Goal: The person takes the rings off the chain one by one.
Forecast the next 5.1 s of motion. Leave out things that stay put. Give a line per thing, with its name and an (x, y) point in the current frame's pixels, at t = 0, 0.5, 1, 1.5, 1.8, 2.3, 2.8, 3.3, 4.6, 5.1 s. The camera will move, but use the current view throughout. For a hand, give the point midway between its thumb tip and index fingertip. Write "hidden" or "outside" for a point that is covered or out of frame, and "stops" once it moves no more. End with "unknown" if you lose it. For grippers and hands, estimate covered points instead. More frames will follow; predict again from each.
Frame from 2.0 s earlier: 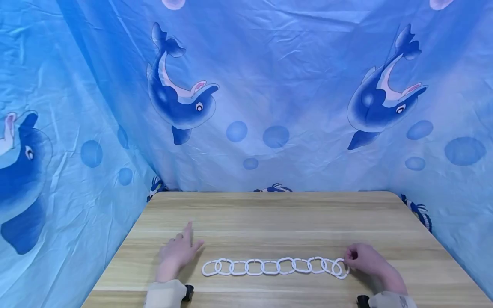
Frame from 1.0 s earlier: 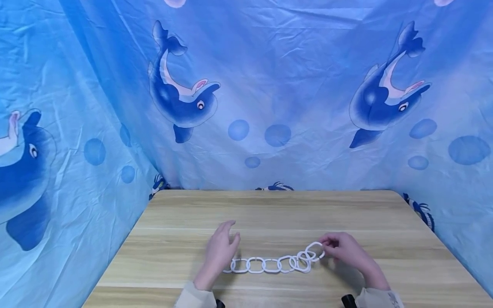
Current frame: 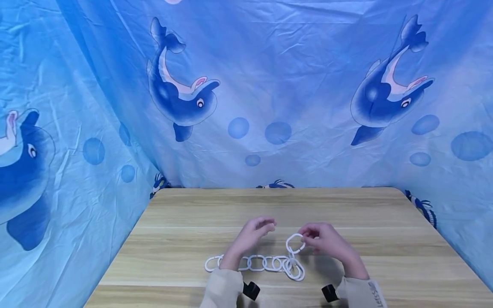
white plastic link chain: (270, 264) (269, 264) (269, 263) (268, 261) (270, 262) (266, 261) (260, 256) stops
white oval plastic ring: (296, 243) (291, 241) (282, 235) (282, 227) (284, 221) (287, 216) (288, 212) (293, 212) stops
white round plastic ring: hidden hidden hidden hidden (277, 234) (273, 226) (270, 218) (272, 216) (280, 222) (283, 227)
left hand: (271, 225) (277, 228) (285, 227) (288, 236) (285, 239) (280, 234) (276, 225) (275, 221) (273, 218) (279, 226)
right hand: (297, 240) (292, 238) (281, 232) (282, 223) (285, 215) (288, 212) (289, 208) (295, 210) (301, 207) (300, 207)

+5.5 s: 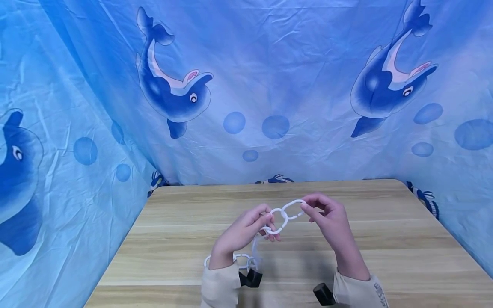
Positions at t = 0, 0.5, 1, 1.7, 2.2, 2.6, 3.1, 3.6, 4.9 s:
white plastic link chain: (255, 258) (257, 256) (266, 253) (266, 256) (268, 258) (267, 257) (267, 256) (266, 254) (266, 250)
white round plastic ring: (276, 221) (273, 213) (277, 213) (278, 218) (281, 223) (279, 218) (276, 214) (274, 211) (274, 209)
left hand: (270, 223) (267, 216) (269, 217) (269, 219) (272, 224) (271, 221) (269, 217) (266, 214) (267, 212)
right hand: (298, 204) (298, 206) (300, 206) (300, 205) (300, 205) (300, 205) (299, 207) (297, 208) (290, 213)

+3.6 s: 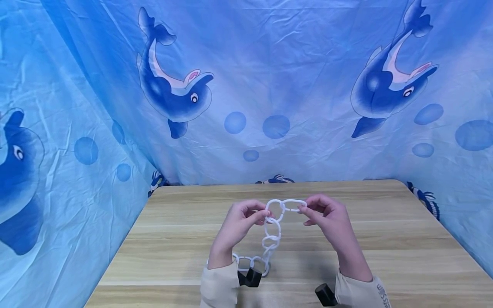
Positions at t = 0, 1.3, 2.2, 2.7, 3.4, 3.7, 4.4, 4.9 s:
white oval plastic ring: (293, 205) (287, 207) (286, 209) (284, 211) (279, 215) (277, 216) (280, 216) (298, 205)
right hand: (298, 208) (291, 213) (290, 214) (289, 214) (285, 219) (284, 222) (287, 222) (304, 211)

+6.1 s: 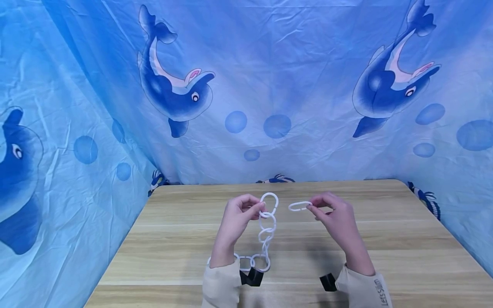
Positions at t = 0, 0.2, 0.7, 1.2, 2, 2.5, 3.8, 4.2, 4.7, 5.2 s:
white oval plastic ring: (300, 206) (300, 207) (300, 207) (300, 207) (298, 212) (300, 220) (302, 228) stops
right hand: (306, 206) (306, 207) (305, 207) (303, 208) (301, 212) (304, 221) (306, 230) (306, 231) (304, 228) (301, 222)

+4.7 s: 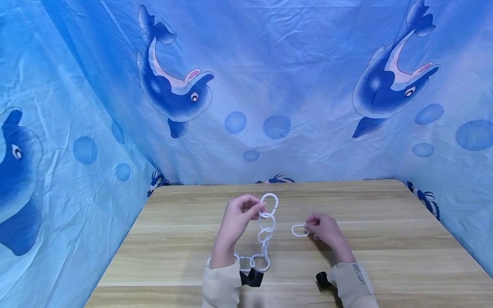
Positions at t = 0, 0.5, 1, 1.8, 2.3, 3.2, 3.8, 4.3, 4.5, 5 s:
white plastic link chain: (265, 246) (265, 246) (265, 246) (266, 247) (266, 246) (267, 246) (278, 248) (279, 247) stops
right hand: (304, 228) (301, 222) (288, 222) (281, 223) (270, 231) (277, 216) (285, 207) stops

